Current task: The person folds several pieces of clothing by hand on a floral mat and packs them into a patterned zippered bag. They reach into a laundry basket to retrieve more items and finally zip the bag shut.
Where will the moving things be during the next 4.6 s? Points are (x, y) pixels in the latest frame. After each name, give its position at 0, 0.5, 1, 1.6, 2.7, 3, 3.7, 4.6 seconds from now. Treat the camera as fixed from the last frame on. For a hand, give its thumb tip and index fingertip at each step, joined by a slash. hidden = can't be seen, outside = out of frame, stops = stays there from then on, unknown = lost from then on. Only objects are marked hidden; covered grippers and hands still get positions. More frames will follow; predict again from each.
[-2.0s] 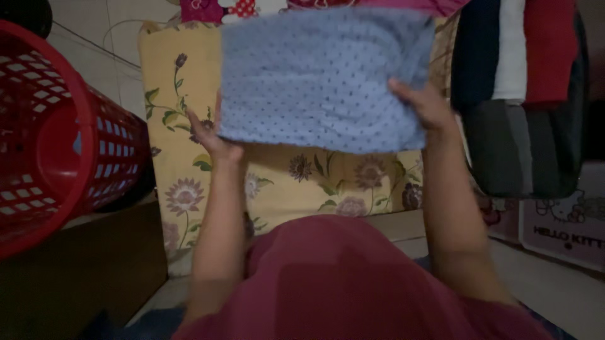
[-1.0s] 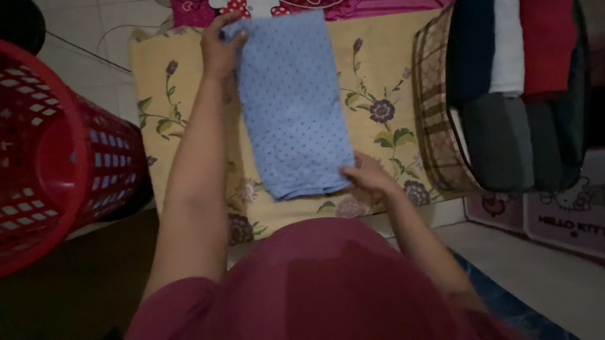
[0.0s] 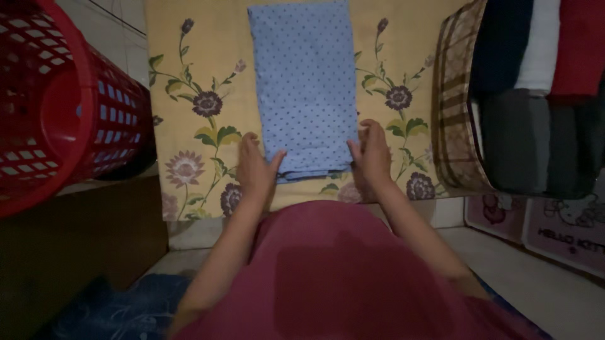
light blue dotted garment: (305, 91) (306, 86) (302, 84) (302, 79) (305, 68) (305, 65) (306, 58) (298, 55)
left hand: (283, 152)/(253, 136) (291, 180)/(295, 158) (283, 170)/(283, 161) (279, 130)/(281, 122) (298, 137)/(306, 116) (311, 140)/(305, 112) (326, 131)/(309, 83) (309, 116)/(310, 90)
right hand: (350, 139)/(362, 124) (346, 169)/(334, 154) (343, 158)/(341, 146) (327, 152)/(333, 129) (317, 141)/(319, 117) (318, 136)/(316, 110) (315, 96)/(322, 89) (275, 11)/outside

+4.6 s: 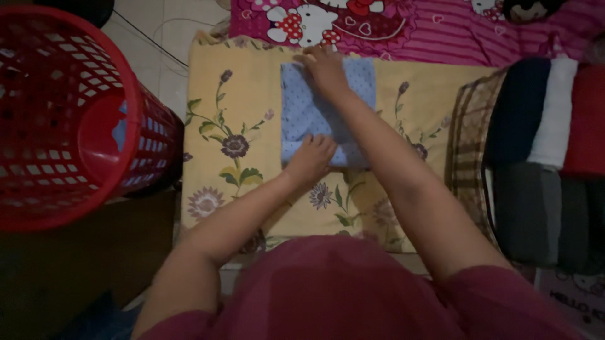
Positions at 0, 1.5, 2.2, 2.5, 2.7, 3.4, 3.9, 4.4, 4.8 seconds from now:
light blue dotted garment: (323, 113) (327, 105) (324, 106) (326, 104) (327, 99) (327, 89) (324, 78) (317, 78) (309, 104)
left hand: (328, 170)/(332, 147) (334, 159)/(333, 131) (334, 145)/(324, 129) (340, 155)/(329, 114) (338, 146)/(325, 107) (333, 131)/(319, 90) (333, 96)/(320, 71) (302, 103)/(305, 105) (295, 108)/(310, 103)
right hand: (306, 72)/(298, 59) (334, 166)/(339, 135) (336, 143)/(337, 126) (334, 131)/(345, 110) (331, 140)/(339, 109) (336, 117)/(335, 92) (334, 114)/(331, 69) (323, 102)/(333, 65) (310, 129)/(336, 104)

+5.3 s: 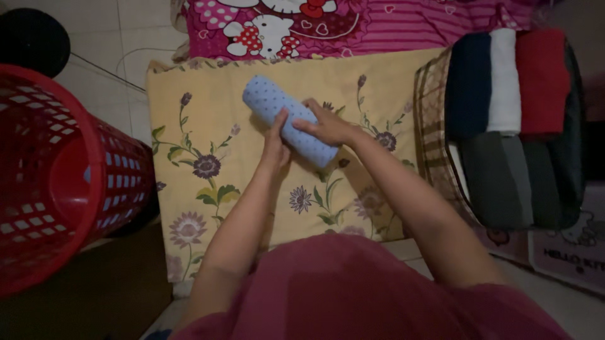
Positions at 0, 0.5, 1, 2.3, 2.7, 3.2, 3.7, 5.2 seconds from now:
light blue dotted garment: (291, 121) (329, 150) (407, 172) outside outside (599, 176) (589, 169) outside
left hand: (280, 113)/(290, 109) (324, 136)/(326, 128) (400, 134)/(407, 130) (550, 193)/(556, 179) (574, 211)/(577, 180) (571, 218)/(571, 181) (578, 200)/(560, 184) outside
right hand: (295, 125)/(302, 106) (333, 165)/(346, 125) (413, 187)/(429, 149) outside outside/(602, 168) outside (602, 179)/outside outside

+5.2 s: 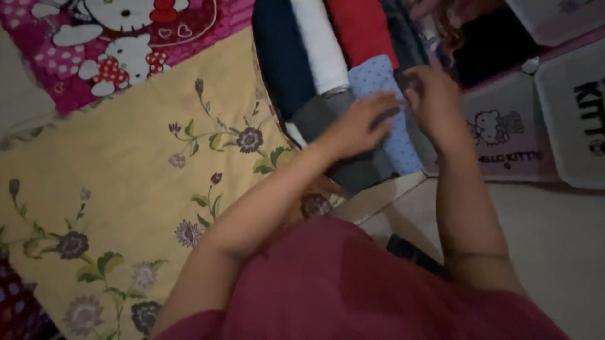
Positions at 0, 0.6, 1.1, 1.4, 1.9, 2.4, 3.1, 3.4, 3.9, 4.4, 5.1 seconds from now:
light blue dotted garment: (388, 115) (390, 112) (374, 106) (374, 108) (371, 116) (381, 108) (382, 104) (380, 98) (395, 105) (257, 223) (257, 223)
left hand: (393, 125)/(405, 102) (327, 191)/(331, 184) (359, 148)/(359, 136) (364, 128)/(367, 102) (361, 122)/(361, 109) (396, 139)/(405, 113) (398, 135)/(392, 93) (393, 128)/(394, 88) (393, 108)/(395, 72) (261, 27)/(246, 19) (287, 94)/(283, 84)
right hand: (404, 95)/(407, 76) (350, 181)/(331, 138) (385, 120)/(387, 102) (363, 87)/(362, 63) (374, 79)/(367, 68) (406, 128)/(410, 119) (346, 22)/outside (342, 15)/outside outside outside (335, 30)/(340, 12)

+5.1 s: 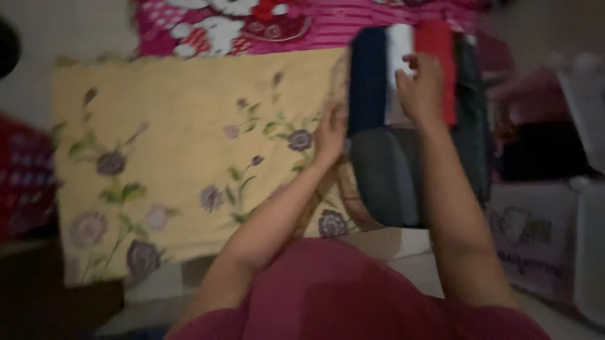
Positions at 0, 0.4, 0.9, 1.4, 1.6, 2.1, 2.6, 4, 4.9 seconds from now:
blue hand towel: hidden hidden outside (24, 198) (24, 199) outside (62, 152) (185, 174) (196, 159)
left hand: (339, 114)/(337, 105) (226, 135)/(225, 131) outside (16, 205)/(19, 206) (18, 205)/(21, 206) outside outside/(10, 148) (192, 166)/(189, 161) (154, 191)/(163, 176)
right hand: (402, 71)/(411, 58) (292, 124)/(296, 111) outside outside outside outside (98, 139)/(85, 151) (251, 172)/(253, 162) (233, 175)/(234, 159)

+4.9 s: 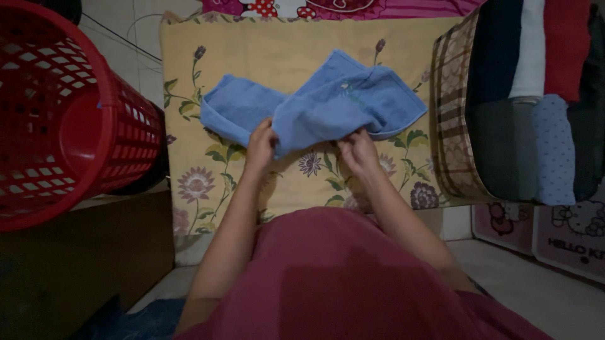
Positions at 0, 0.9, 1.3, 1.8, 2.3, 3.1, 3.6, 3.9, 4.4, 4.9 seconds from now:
blue hand towel: (312, 107) (327, 77) (339, 46) (359, 52) (367, 2) (315, 123) (317, 122) (320, 121) (317, 122) (340, 6)
left hand: (273, 132)/(279, 119) (231, 26)/(225, 1) outside outside outside (257, 112)/(242, 106) (265, 46)/(260, 44) (265, 41)/(259, 42) (270, 49)/(264, 40) outside
right hand: (348, 129)/(348, 113) (417, 75)/(420, 48) (482, 12)/outside unknown

